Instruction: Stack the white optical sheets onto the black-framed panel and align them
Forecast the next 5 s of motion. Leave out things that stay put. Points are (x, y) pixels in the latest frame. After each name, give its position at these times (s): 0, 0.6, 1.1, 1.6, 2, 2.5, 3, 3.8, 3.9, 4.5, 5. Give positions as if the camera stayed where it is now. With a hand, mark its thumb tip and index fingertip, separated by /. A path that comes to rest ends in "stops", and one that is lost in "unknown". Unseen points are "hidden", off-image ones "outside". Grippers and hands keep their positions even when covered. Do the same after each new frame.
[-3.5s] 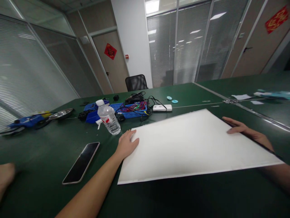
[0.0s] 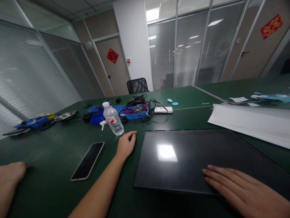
translucent optical sheet: hidden hidden (270, 125) (219, 146) (209, 148) (198, 152) (186, 153) (180, 154) stops
left hand: (134, 135)/(137, 132) (137, 138)/(136, 132) (135, 137)/(134, 133) (135, 138)/(135, 132) (135, 138)/(135, 132) (135, 138)/(135, 132) (136, 137)/(135, 132) (137, 140)/(135, 131) (136, 141)/(135, 132) (134, 140)/(134, 131) (133, 140)/(134, 131)

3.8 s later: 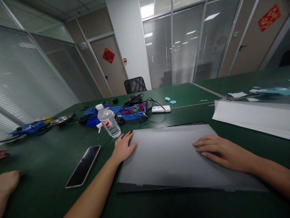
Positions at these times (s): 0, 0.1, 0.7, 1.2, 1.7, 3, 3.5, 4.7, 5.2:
translucent optical sheet: hidden hidden hidden (257, 119) (236, 136) (194, 152) (184, 153) (176, 153) (176, 153)
translucent optical sheet: hidden hidden hidden hidden hidden hidden hidden (261, 119) (234, 136)
left hand: (135, 142)/(133, 133) (133, 143)/(132, 133) (131, 142)/(132, 133) (130, 142)/(131, 132) (131, 141)/(131, 133) (133, 140)/(132, 134) (134, 139)/(132, 134) (129, 140)/(130, 132) (131, 142)/(132, 134)
right hand: (205, 155)/(194, 152) (207, 154)/(197, 152) (241, 125)/(243, 117) (243, 125)/(241, 125) (223, 143)/(216, 138) (218, 143)/(207, 133) (217, 143)/(209, 141) (247, 122)/(249, 125) (221, 146)/(214, 144)

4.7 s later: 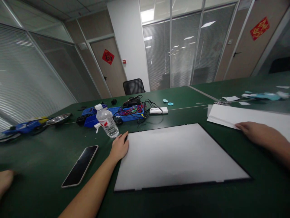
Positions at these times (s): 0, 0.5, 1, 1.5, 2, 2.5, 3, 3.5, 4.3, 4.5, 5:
translucent optical sheet: (249, 121) (225, 137) (215, 139) (198, 143) (186, 147) (181, 153) (176, 156) (172, 153) stops
opaque white sheet: (254, 121) (254, 121) (254, 121) (254, 121) (254, 121) (254, 121) (254, 121) (254, 121) (254, 121) (262, 126) (240, 131)
left hand: (126, 140)/(128, 132) (128, 142)/(130, 134) (129, 140)/(130, 134) (130, 140)/(130, 134) (130, 140)/(130, 134) (132, 140)/(130, 134) (133, 141)/(131, 134) (127, 139)/(129, 133) (130, 140)/(130, 134) stops
right hand: (237, 124)/(239, 127) (212, 145)/(207, 144) (210, 137)/(208, 131) (214, 133)/(213, 129) (206, 136)/(207, 133) (200, 140)/(200, 136) (199, 143)/(196, 137) (201, 142)/(199, 140) (231, 126)/(235, 121) (231, 126)/(232, 127) (215, 134)/(214, 133)

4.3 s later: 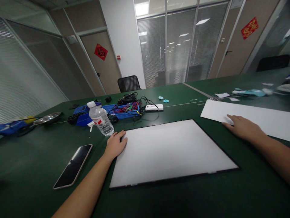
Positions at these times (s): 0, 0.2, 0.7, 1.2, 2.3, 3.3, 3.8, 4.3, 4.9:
opaque white sheet: (248, 117) (248, 118) (229, 123) (200, 129) (173, 140) (167, 143) (165, 147) (164, 149) (166, 150)
right hand: (222, 121)/(225, 116) (222, 121)/(223, 122) (208, 129)/(206, 128) (218, 124)/(219, 119) (201, 135)/(197, 125) (194, 146)/(187, 130) (190, 150)/(185, 135) (189, 150)/(185, 135) (190, 147)/(183, 132)

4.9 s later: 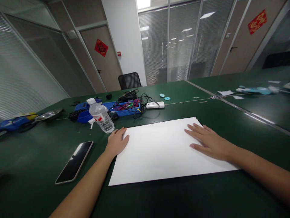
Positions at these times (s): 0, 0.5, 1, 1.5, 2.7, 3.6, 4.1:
black-framed panel: hidden hidden hidden hidden hidden (182, 151) (179, 138)
opaque white sheet: (167, 148) (168, 148) (168, 148) (167, 148) hidden (182, 136) (179, 128)
right hand: (192, 145)/(185, 130) (192, 144)/(187, 129) (193, 143)/(188, 128) (196, 135)/(196, 121) unknown

